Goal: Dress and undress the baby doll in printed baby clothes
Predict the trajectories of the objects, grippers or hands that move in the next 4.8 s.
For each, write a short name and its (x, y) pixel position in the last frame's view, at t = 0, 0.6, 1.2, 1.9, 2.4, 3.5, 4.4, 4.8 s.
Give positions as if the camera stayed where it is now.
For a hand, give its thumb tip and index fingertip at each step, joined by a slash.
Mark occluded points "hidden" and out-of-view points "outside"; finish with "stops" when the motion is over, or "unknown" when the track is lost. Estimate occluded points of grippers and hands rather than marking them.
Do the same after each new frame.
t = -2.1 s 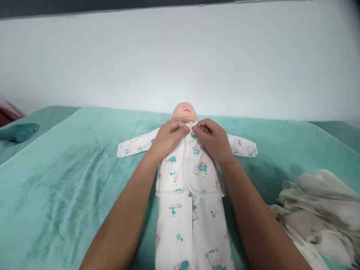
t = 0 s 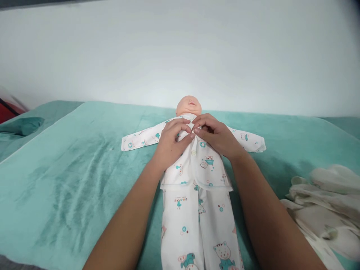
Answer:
left hand: (193, 134)/(192, 136) (193, 134)/(193, 136) (193, 133)/(192, 135) (193, 134)/(191, 137) (195, 134)/(191, 137) (194, 156)/(194, 153) (196, 151)/(191, 153) (196, 150)/(191, 152)
right hand: (194, 130)/(194, 132) (194, 129)/(199, 136) (191, 128)/(198, 134) (198, 123)/(196, 129) (194, 124)/(196, 133) (192, 148)/(202, 151) (195, 145)/(203, 152) (194, 145)/(203, 152)

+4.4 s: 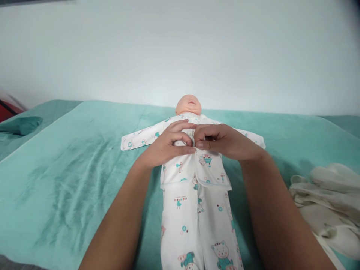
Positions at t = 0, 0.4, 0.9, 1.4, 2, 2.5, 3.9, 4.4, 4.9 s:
white baby shirt with teal print: (194, 156) (194, 156) (194, 155) (194, 155) (193, 155) (191, 153) (161, 163) (159, 158) (158, 158)
left hand: (196, 151)/(191, 153) (196, 150)/(191, 152) (197, 154)/(189, 153) (197, 152)/(189, 154) (198, 152)/(188, 153) (187, 134)/(178, 137) (162, 129)/(165, 123) (152, 128)/(156, 131) (149, 127)/(153, 132)
right hand: (195, 144)/(203, 151) (194, 145)/(203, 151) (193, 136)/(201, 145) (192, 139)/(201, 147) (196, 138)/(206, 146) (201, 120)/(210, 129) (213, 138)/(206, 127) (191, 124)/(188, 118) (162, 136)/(160, 133)

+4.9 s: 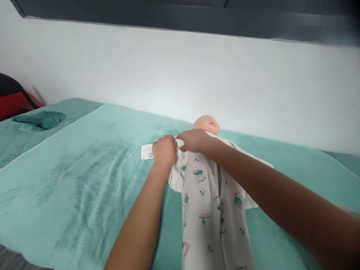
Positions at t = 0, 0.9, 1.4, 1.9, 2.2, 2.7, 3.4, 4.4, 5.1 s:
baby doll: (210, 167) (219, 168) (212, 163) (210, 162) (207, 163) (196, 154) (204, 165) stops
white baby shirt with teal print: (178, 169) (179, 167) (176, 165) (242, 182) (244, 183) (231, 173) (244, 184) stops
white baby pants with teal print: (215, 210) (215, 210) (215, 210) (215, 210) (215, 210) (215, 210) (206, 194) (208, 229) (204, 249)
left hand: (173, 139)/(173, 143) (173, 146)/(176, 138) (167, 144)/(168, 140) (237, 149)/(231, 147) (234, 154)/(233, 149) (220, 136)/(221, 135) (212, 136)/(208, 133) (188, 197)/(188, 178) (183, 221)/(179, 217)
right hand: (183, 149)/(180, 145) (190, 140)/(188, 137) (237, 152)/(231, 143) (241, 149)/(237, 143) (243, 147)/(239, 142) (259, 157)/(252, 147) (229, 146)/(226, 143) (226, 174)/(233, 184) (226, 218)/(230, 217)

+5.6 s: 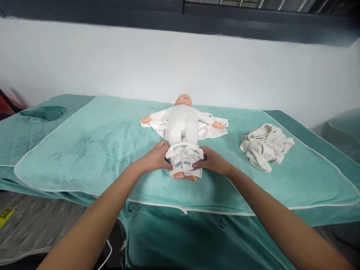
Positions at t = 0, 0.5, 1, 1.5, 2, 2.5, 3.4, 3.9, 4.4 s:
baby doll: (183, 126) (183, 126) (183, 126) (183, 126) (183, 126) (183, 126) (181, 119) (151, 110) (128, 114)
white baby pants with teal print: (185, 160) (187, 163) (188, 168) (192, 218) (204, 204) (161, 170) (155, 149) stops
right hand: (194, 165)/(193, 157) (196, 183)/(199, 156) (196, 175)/(196, 169) (219, 209)/(211, 212) (240, 184)/(243, 181) (172, 151)/(170, 156) unknown

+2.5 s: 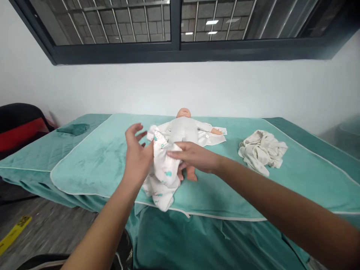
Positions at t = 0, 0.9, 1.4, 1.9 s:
baby doll: (183, 132) (181, 128) (156, 122) (138, 127)
white baby pants with teal print: (162, 168) (160, 155) stops
left hand: (153, 139)/(142, 129) (177, 140)/(177, 138) (150, 125)/(154, 127) (125, 136)/(120, 131)

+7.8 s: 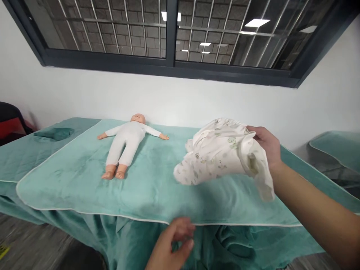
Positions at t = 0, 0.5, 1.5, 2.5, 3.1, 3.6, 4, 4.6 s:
cream baby shirt with green print: (211, 156) (182, 189) hidden (189, 177) (174, 173) (176, 175) (176, 178) (190, 172)
cream baby pants with green print: (242, 150) (211, 189) (248, 154) (210, 129) (248, 171) (259, 173) stops
left hand: (192, 243)/(189, 218) (176, 191)/(169, 185) unknown
right hand: (246, 128)/(241, 134) (207, 170)/(215, 178) (276, 131)/(270, 125) (228, 127)/(213, 126) (245, 178)/(248, 174) (203, 175)/(201, 171) (194, 166)/(193, 163) (219, 159)/(212, 156)

